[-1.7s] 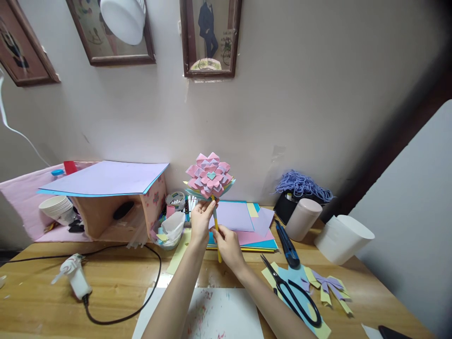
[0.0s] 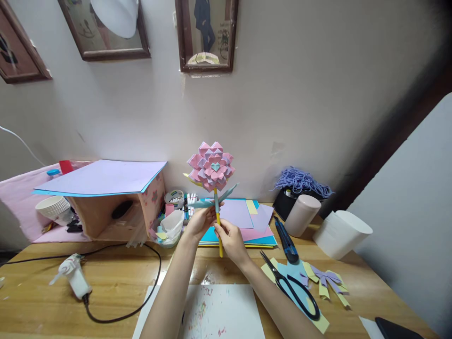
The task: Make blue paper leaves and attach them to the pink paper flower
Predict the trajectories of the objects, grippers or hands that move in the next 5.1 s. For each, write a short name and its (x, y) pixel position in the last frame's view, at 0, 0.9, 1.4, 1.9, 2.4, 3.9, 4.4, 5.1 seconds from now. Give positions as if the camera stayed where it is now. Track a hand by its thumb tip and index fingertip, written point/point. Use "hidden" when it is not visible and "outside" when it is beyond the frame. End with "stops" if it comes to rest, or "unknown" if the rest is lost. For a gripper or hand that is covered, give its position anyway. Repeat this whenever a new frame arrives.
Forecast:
blue pleated paper leaves: (212, 202) (202, 195) (204, 195) (204, 195) (209, 197) (203, 197) stops
right hand: (216, 224)/(219, 235) (214, 226)/(209, 232) (215, 225)/(210, 230) (214, 225)/(212, 233) (215, 225)/(216, 235) (214, 227)/(210, 233) stops

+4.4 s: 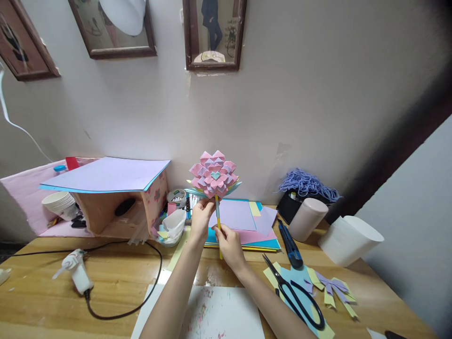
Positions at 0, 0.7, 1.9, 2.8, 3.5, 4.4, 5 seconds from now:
pink paper flower with yellow stem: (215, 179) (215, 178) (215, 178) (215, 178) (235, 167) (303, 174) (343, 192)
blue pleated paper leaves: (207, 198) (207, 197) (208, 197) (210, 198) (199, 194) (224, 202) (243, 203)
left hand: (216, 203)/(216, 200) (216, 202)/(217, 198) (215, 200)/(216, 198) (216, 200)/(217, 199) (207, 196)/(207, 198) (226, 208)/(227, 206) (229, 205)/(222, 201)
right hand: (216, 228)/(212, 233) (217, 227)/(214, 235) (217, 227)/(214, 234) (217, 227)/(216, 235) (228, 219)/(223, 221) (238, 211)/(236, 209) (257, 203)/(257, 215)

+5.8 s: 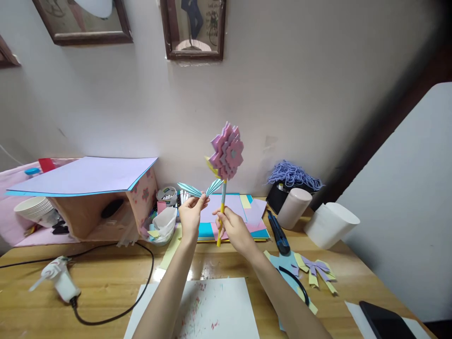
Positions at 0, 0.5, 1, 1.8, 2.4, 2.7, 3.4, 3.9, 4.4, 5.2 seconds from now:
pink paper flower with yellow stem: (227, 158) (204, 168) (201, 169) (199, 171) stops
right hand: (220, 213)/(212, 213) (212, 219)/(208, 225) (212, 219)/(209, 226) (210, 221)/(209, 229) stops

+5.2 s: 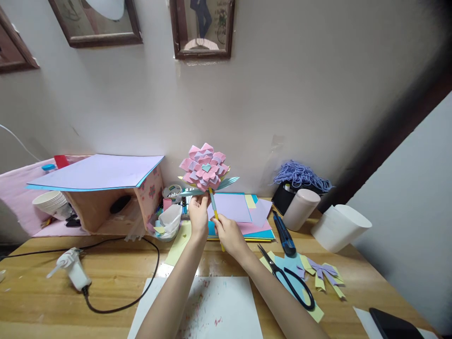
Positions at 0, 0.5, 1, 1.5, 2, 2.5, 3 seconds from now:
pink paper flower with yellow stem: (206, 171) (203, 173) (205, 172) (237, 164) (238, 158) (229, 160) (220, 164)
blue pleated paper leaves: (204, 192) (202, 193) (204, 193) (204, 192) (224, 198) (222, 199) (206, 192)
left hand: (208, 193)/(206, 191) (209, 194)/(208, 192) (209, 194)/(209, 193) (206, 196)/(205, 198) (229, 210)/(227, 213) (229, 213)/(226, 215) (214, 201)/(214, 203)
right hand: (215, 219)/(215, 227) (216, 219)/(215, 227) (216, 219)/(214, 227) (233, 207)/(228, 210) (232, 205)/(229, 209) (231, 207)/(229, 213) (224, 210)/(221, 216)

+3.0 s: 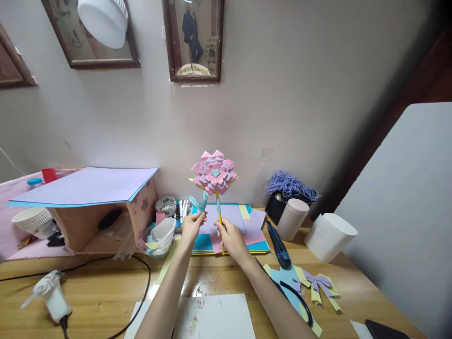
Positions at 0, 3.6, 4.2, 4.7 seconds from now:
pink paper flower with yellow stem: (214, 176) (200, 186) stops
blue pleated paper leaves: (200, 204) (197, 205) (195, 212) (195, 204)
left hand: (208, 213)/(209, 215) (204, 212)/(202, 207) (203, 213)/(202, 209) (198, 207)/(200, 208)
right hand: (218, 222)/(216, 229) (203, 237)/(206, 248) stops

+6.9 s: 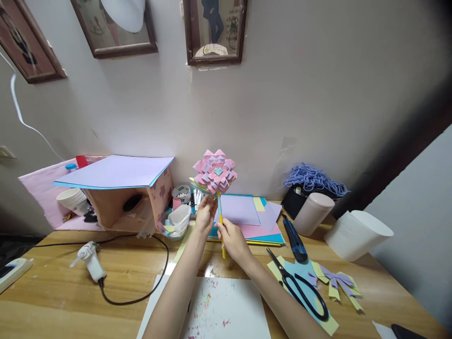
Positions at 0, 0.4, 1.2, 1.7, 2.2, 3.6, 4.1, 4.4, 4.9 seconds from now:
blue pleated paper leaves: (205, 190) (206, 191) (206, 192) (207, 194) (208, 193) (214, 196) stops

